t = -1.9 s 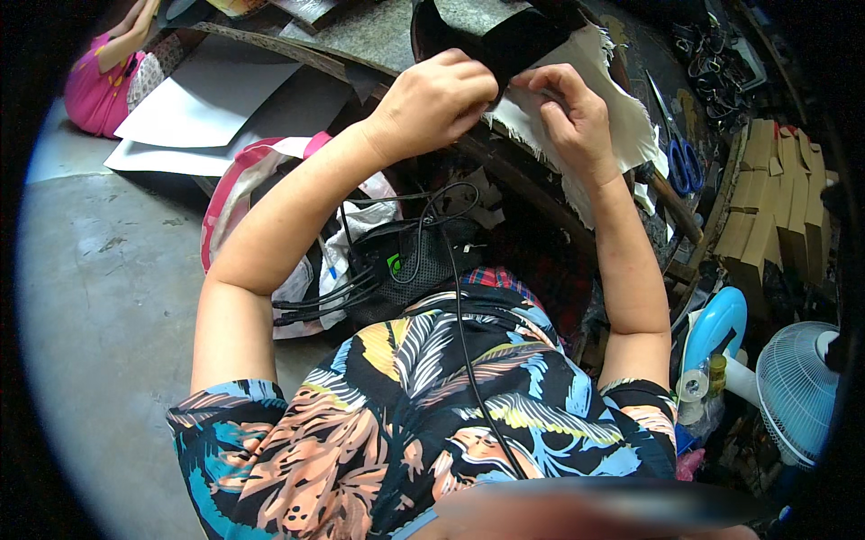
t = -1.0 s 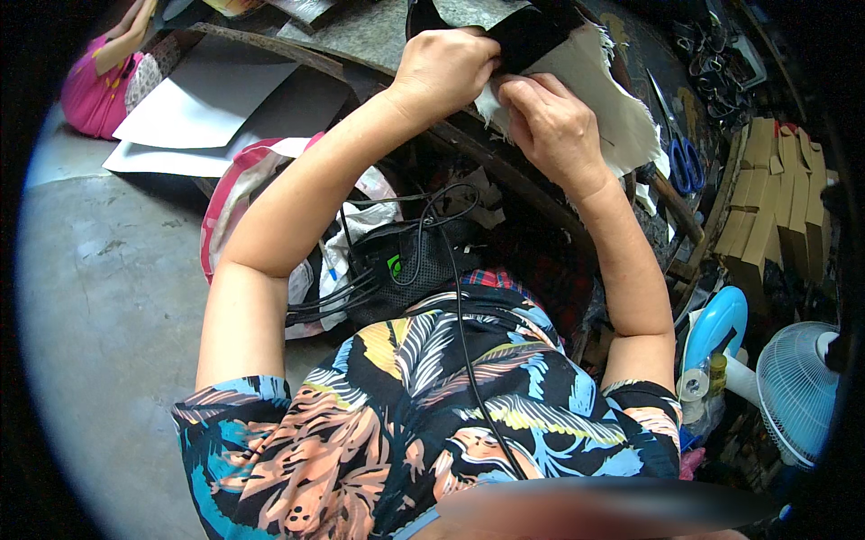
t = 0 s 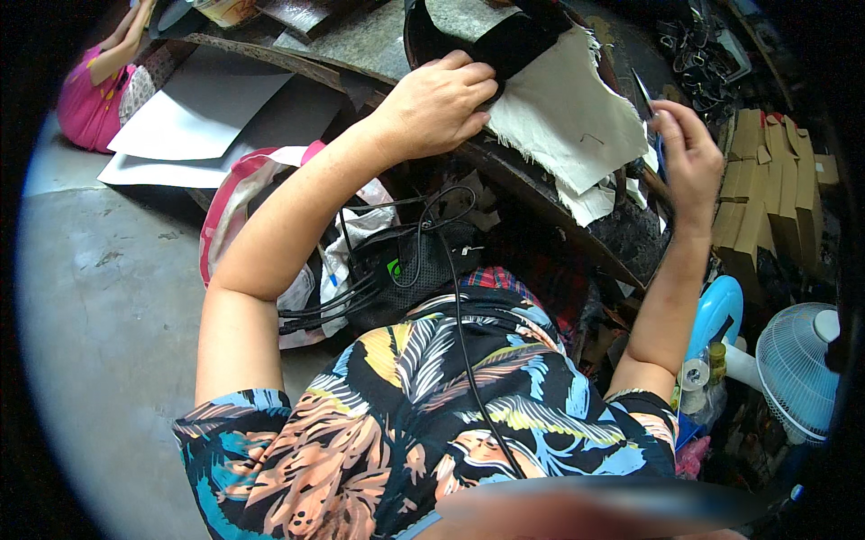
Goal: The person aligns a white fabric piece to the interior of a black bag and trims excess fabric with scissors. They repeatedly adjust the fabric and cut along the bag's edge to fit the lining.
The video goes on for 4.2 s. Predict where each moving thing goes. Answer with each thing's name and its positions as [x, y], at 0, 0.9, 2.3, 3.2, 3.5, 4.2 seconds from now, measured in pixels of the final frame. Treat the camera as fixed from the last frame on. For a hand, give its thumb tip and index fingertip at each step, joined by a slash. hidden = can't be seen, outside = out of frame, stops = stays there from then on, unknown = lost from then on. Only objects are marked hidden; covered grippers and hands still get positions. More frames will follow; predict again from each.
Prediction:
blue-handled scissors: [651, 119] [613, 97] [595, 88] [600, 88] [608, 90] [600, 84]
left hand: [484, 114]/[496, 83] [484, 70]/[473, 65] [488, 68]/[483, 60] [497, 76]/[491, 58] [487, 67]/[488, 60] [491, 70]/[488, 60]
right hand: [656, 123]/[653, 111] [640, 127]/[653, 100] [627, 108]/[622, 79] [624, 110]/[633, 77] [619, 122]/[644, 87] [628, 116]/[642, 77]

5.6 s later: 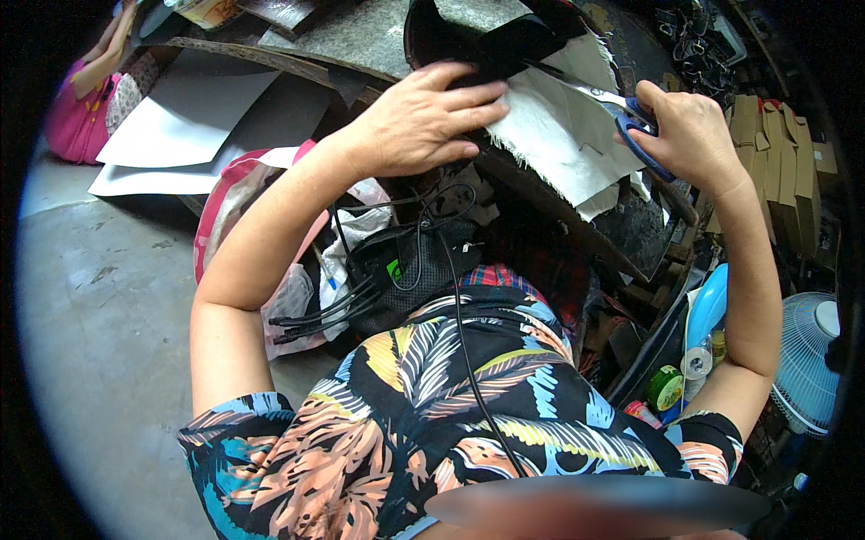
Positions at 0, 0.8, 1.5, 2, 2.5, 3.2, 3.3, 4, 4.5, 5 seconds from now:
black upper with white fabric lining: [524, 74] [521, 70] [528, 72] [519, 74] [514, 79] [538, 58] [542, 59] stops
blue-handled scissors: [615, 105] [675, 119] [670, 127] stops
left hand: [472, 146]/[506, 109] [464, 58]/outside [490, 63]/[501, 35] [489, 64]/[499, 35] [489, 63]/[502, 37] [512, 115]/[520, 66] [516, 123]/[523, 72] outside outside outside
right hand: [623, 128]/[651, 109] [672, 138]/[688, 138] [522, 63]/[511, 46] [522, 64]/[511, 46] [524, 74]/[523, 62] [579, 70]/[566, 45] [575, 67]/[566, 45] outside outside outside

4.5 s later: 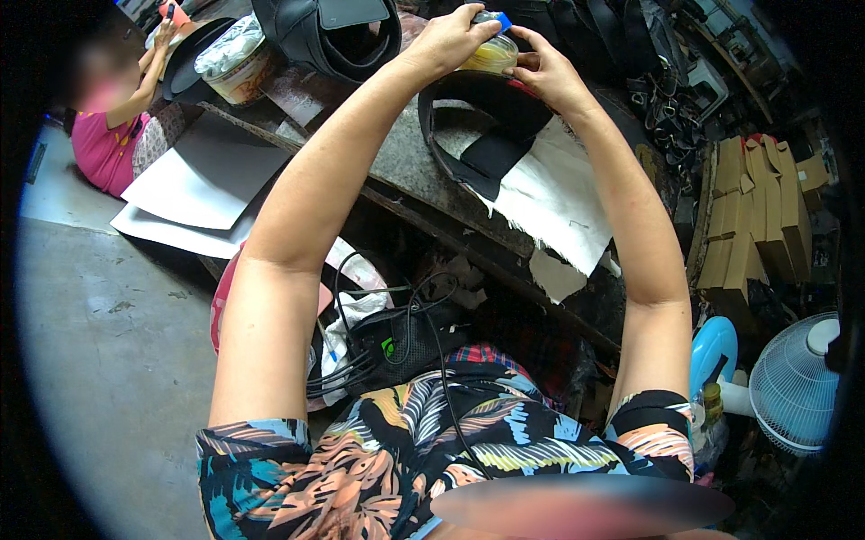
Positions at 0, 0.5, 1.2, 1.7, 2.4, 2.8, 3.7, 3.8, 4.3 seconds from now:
black upper with white fabric lining: [520, 155] [520, 155] [514, 163] [492, 171] stops
yellow glue jar with blue lid: [492, 46] [494, 49] [485, 74] stops
left hand: [493, 23]/[472, 9] [494, 23]/[473, 8] [513, 110]/[518, 99] [510, 117]/[512, 107] [504, 114]/[494, 114] [508, 97]/[503, 94] [513, 106]/[505, 101] stops
right hand: [508, 66]/[511, 30] [529, 46]/[505, 32] [543, 134]/[552, 80] [548, 142]/[553, 99] [527, 147]/[531, 115] [506, 160]/[503, 144] [513, 158]/[510, 145] [511, 167]/[511, 150] [512, 159]/[508, 145]

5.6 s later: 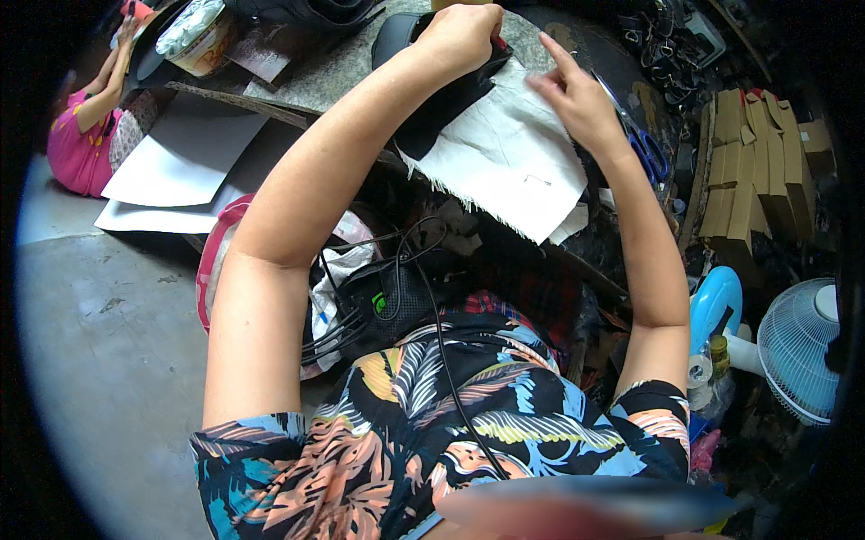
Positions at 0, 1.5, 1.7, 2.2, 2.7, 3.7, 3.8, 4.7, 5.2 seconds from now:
black upper with white fabric lining: [473, 111] [508, 98] [504, 90] [516, 71] [513, 76] stops
left hand: [490, 33]/[487, 28] [473, 17]/outside [433, 95]/[450, 83] [497, 115]/[475, 97] [443, 94]/[438, 90] [437, 97]/[441, 90] [438, 96]/[443, 89] [470, 102]/[465, 88] [484, 115]/[457, 106]
right hand: [531, 82]/[535, 43] [566, 39]/outside [566, 51]/outside [543, 111]/[548, 56] [491, 134]/[486, 106] [453, 151]/[461, 119] [453, 151]/[460, 119] [478, 180]/[483, 140] [519, 137]/[538, 105]

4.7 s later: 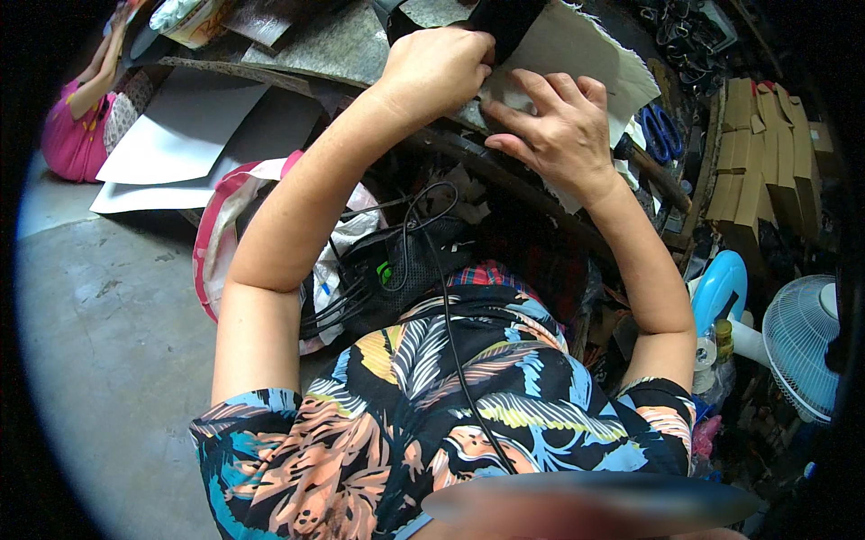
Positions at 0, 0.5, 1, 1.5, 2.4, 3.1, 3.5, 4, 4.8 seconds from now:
black upper with white fabric lining: [534, 40] [523, 45] [561, 67] [632, 16] [662, 51] stops
black upper with red trim and white lining: hidden hidden hidden hidden hidden outside outside hidden [586, 69]
left hand: [484, 67]/[479, 53] [500, 79]/[470, 70] [486, 71]/[482, 24] outside outside outside outside outside outside
right hand: [492, 146]/[497, 105] [537, 103]/[558, 72] [661, 103]/[677, 41] [630, 6]/outside outside unknown

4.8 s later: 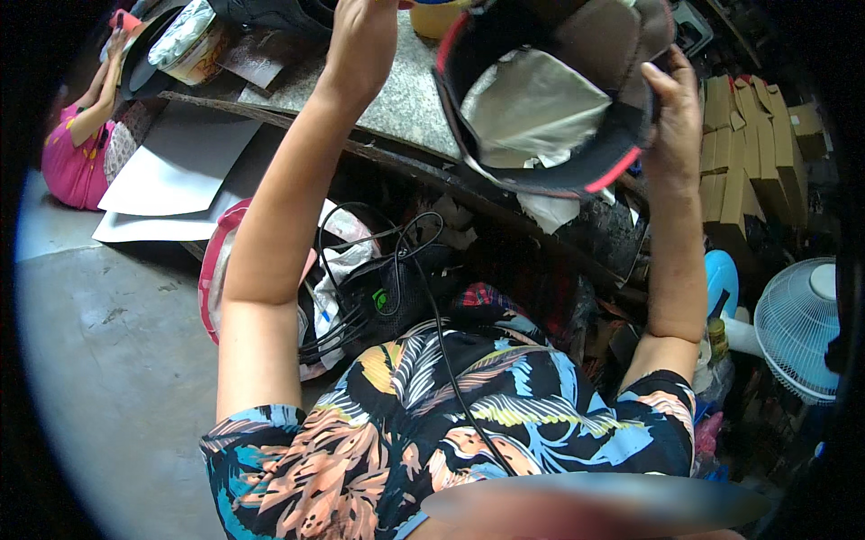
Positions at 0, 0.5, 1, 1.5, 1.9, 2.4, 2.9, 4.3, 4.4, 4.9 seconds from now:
black upper with red trim and white lining: [554, 94] [488, 91] [484, 108] [473, 112] [495, 116] [466, 112] [473, 120] stops
left hand: outside [382, 32]/outside [460, 63]/[460, 50] [467, 69]/[469, 61] [492, 140]/[506, 93] [502, 223]/[521, 218] [481, 167]/[472, 92] [488, 163]/[467, 84] [489, 164]/[467, 85] [495, 158]/[489, 93]
right hand: [660, 70]/[665, 40] [617, 96]/[647, 52] [518, 75]/[518, 37] [515, 86]/[521, 51] [506, 87]/[523, 51] [520, 90]/[530, 50] [519, 92]/[527, 51] [503, 104]/[507, 96] [501, 104]/[506, 98] [518, 87]/[517, 88]

